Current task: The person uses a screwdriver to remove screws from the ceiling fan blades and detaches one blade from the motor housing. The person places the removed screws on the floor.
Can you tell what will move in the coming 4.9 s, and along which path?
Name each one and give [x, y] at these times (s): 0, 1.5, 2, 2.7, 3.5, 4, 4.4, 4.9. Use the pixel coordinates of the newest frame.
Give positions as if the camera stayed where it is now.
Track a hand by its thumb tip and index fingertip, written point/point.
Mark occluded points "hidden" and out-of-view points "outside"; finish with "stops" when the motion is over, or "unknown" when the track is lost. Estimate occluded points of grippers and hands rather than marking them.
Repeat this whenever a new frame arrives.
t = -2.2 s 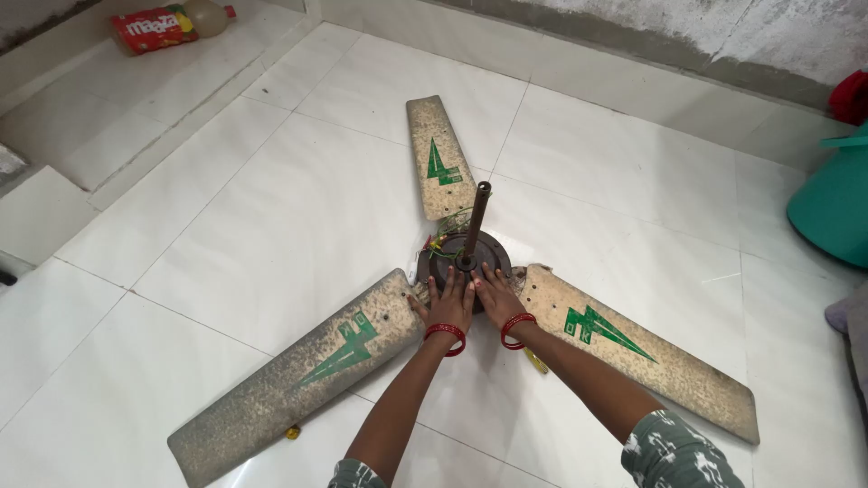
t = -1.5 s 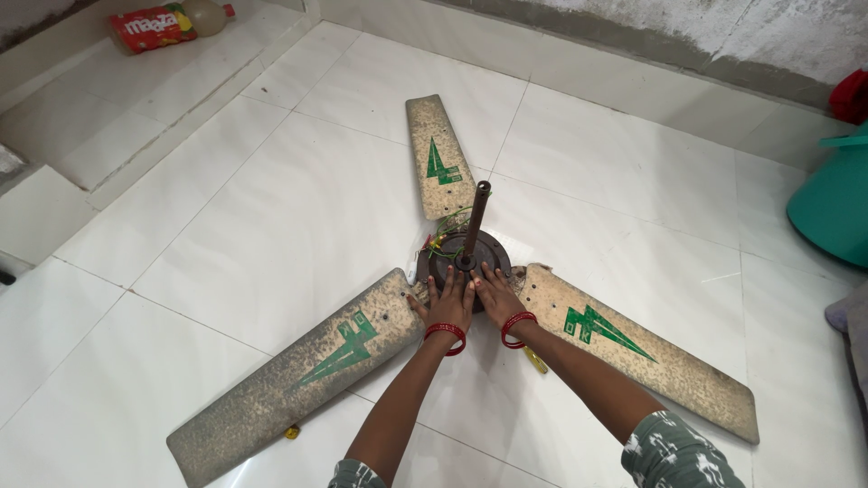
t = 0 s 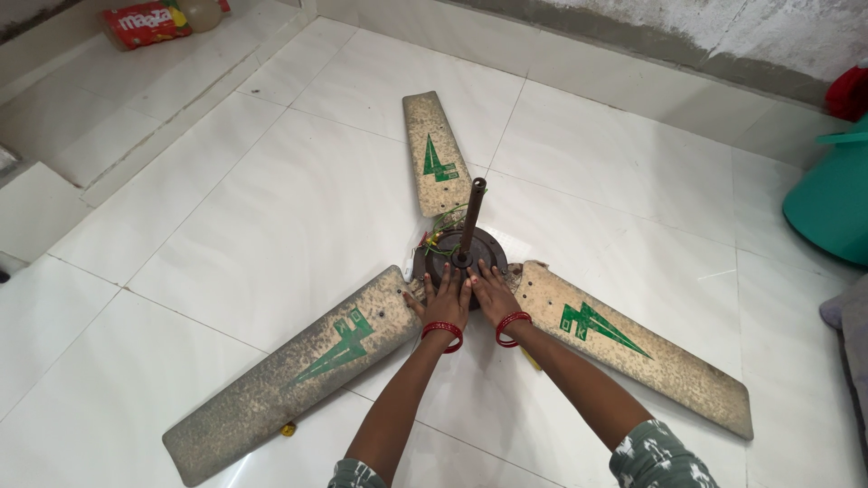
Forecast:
yellow-handled screwdriver: [532, 361] [509, 335] [511, 345] [515, 281] hidden hidden hidden hidden
left hand: [468, 283]/[455, 269] [480, 318]/[490, 295] [483, 322]/[499, 295] [477, 313]/[485, 293] [479, 301]/[484, 284] stops
right hand: [473, 281]/[470, 268] [514, 356]/[512, 338] [525, 361]/[517, 350] [530, 295]/[524, 292] [525, 269]/[531, 273] [523, 275]/[525, 267] [520, 280]/[526, 265] [527, 271]/[528, 265]

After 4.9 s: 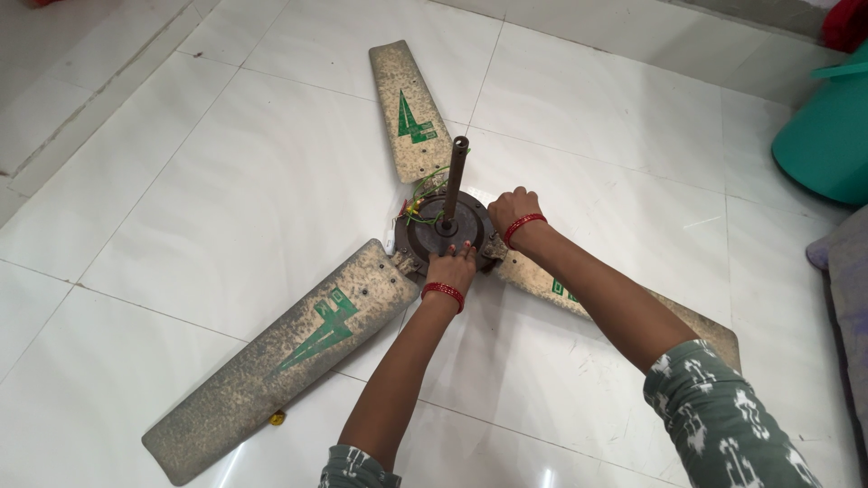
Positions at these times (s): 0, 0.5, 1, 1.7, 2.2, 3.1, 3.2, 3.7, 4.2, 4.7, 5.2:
right hand: [512, 230]/[511, 224] [489, 221]/[497, 225] [494, 215]/[503, 223] [496, 221]/[503, 227] [493, 224]/[504, 230] [490, 226]/[494, 225] [493, 226]/[499, 228] [501, 223]/[508, 226] [497, 220]/[505, 227] [504, 225]/[514, 223] [493, 219]/[502, 220]

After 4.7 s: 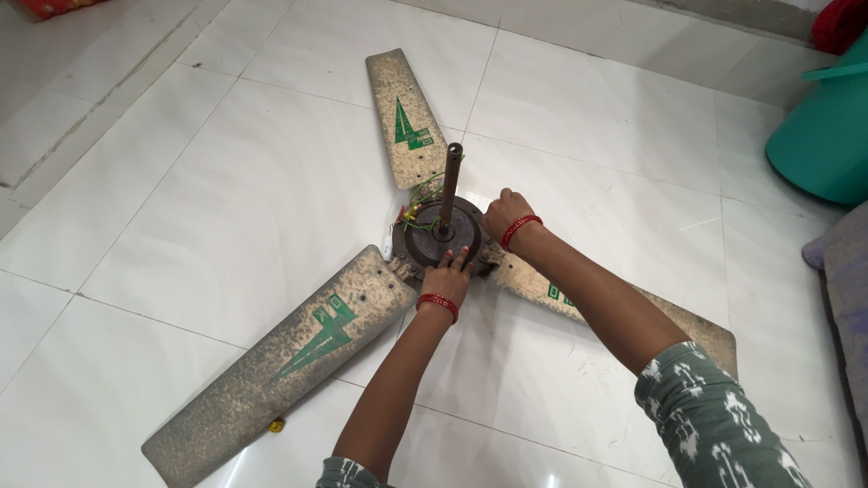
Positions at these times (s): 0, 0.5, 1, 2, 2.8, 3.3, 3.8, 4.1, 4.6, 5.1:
right hand: [500, 230]/[511, 228] [490, 224]/[498, 225] [485, 228]/[491, 233] [484, 227]/[488, 227] [492, 230]/[501, 230] stops

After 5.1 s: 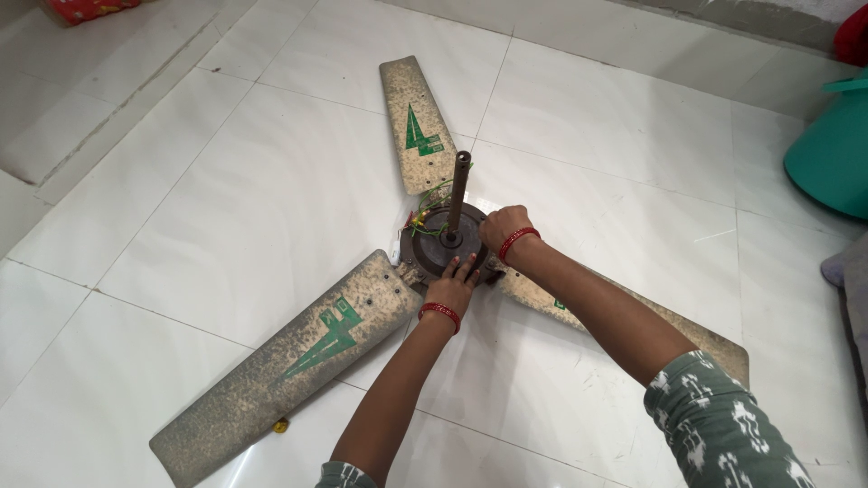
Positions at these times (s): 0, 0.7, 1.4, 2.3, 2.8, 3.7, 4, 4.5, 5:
yellow-handled screwdriver: hidden hidden [493, 238] [492, 239] [498, 266] [500, 312] [511, 292] [517, 269] [512, 252]
right hand: [499, 239]/[505, 240] [510, 241]/[519, 237] [494, 249]/[501, 246] [498, 249]/[501, 242] [494, 275]/[500, 270] [491, 324]/[492, 324] [503, 295]/[505, 305] [519, 278]/[513, 267] [519, 269]/[517, 266]

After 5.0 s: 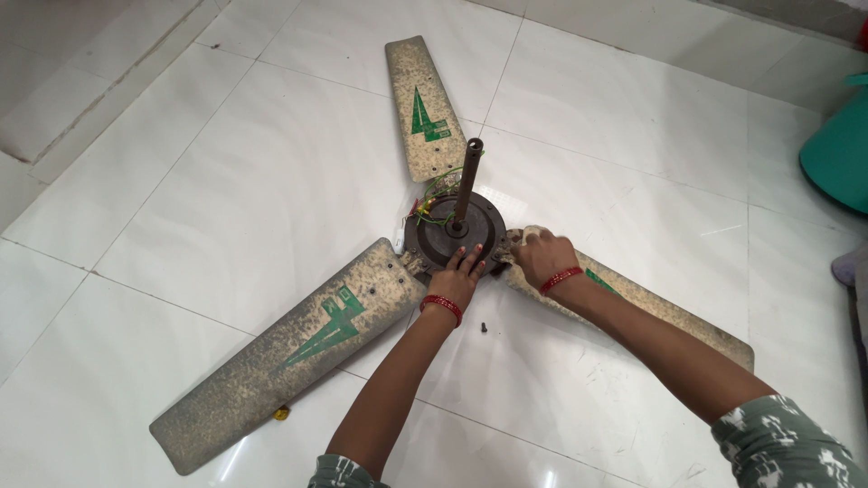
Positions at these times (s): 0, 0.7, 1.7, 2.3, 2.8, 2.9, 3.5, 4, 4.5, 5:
right hand: [524, 260]/[521, 257] [489, 243]/[499, 242] [495, 242]/[500, 240] [499, 244]/[506, 245] [507, 238]/[511, 241] [507, 242]/[513, 245] [503, 242]/[510, 243] [508, 243]/[514, 246] [502, 247]/[507, 246] [507, 249]/[518, 247]

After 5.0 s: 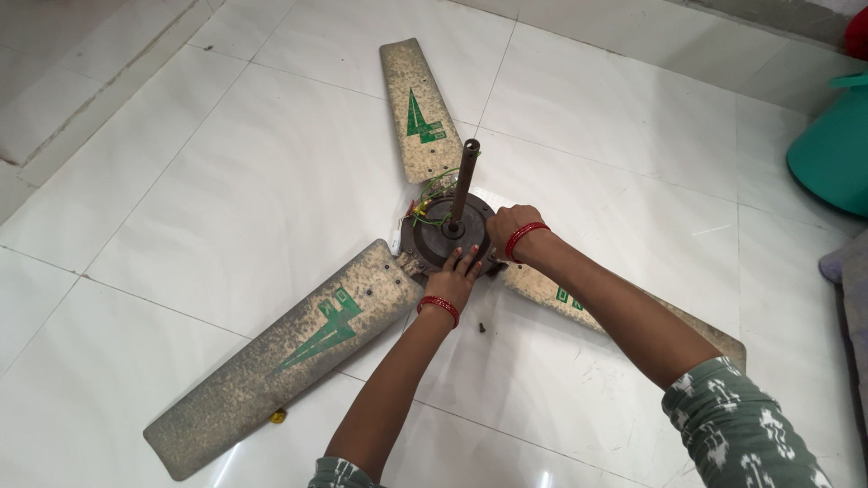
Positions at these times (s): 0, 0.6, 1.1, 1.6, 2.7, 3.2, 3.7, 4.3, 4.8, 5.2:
right hand: [503, 249]/[514, 247] [510, 243]/[511, 243] [499, 234]/[509, 243] [498, 243]/[505, 243] [497, 244]/[504, 242] [498, 250]/[503, 243] [492, 243]/[496, 239] [495, 244]/[501, 244] [493, 248]/[502, 243] [495, 224]/[497, 213]

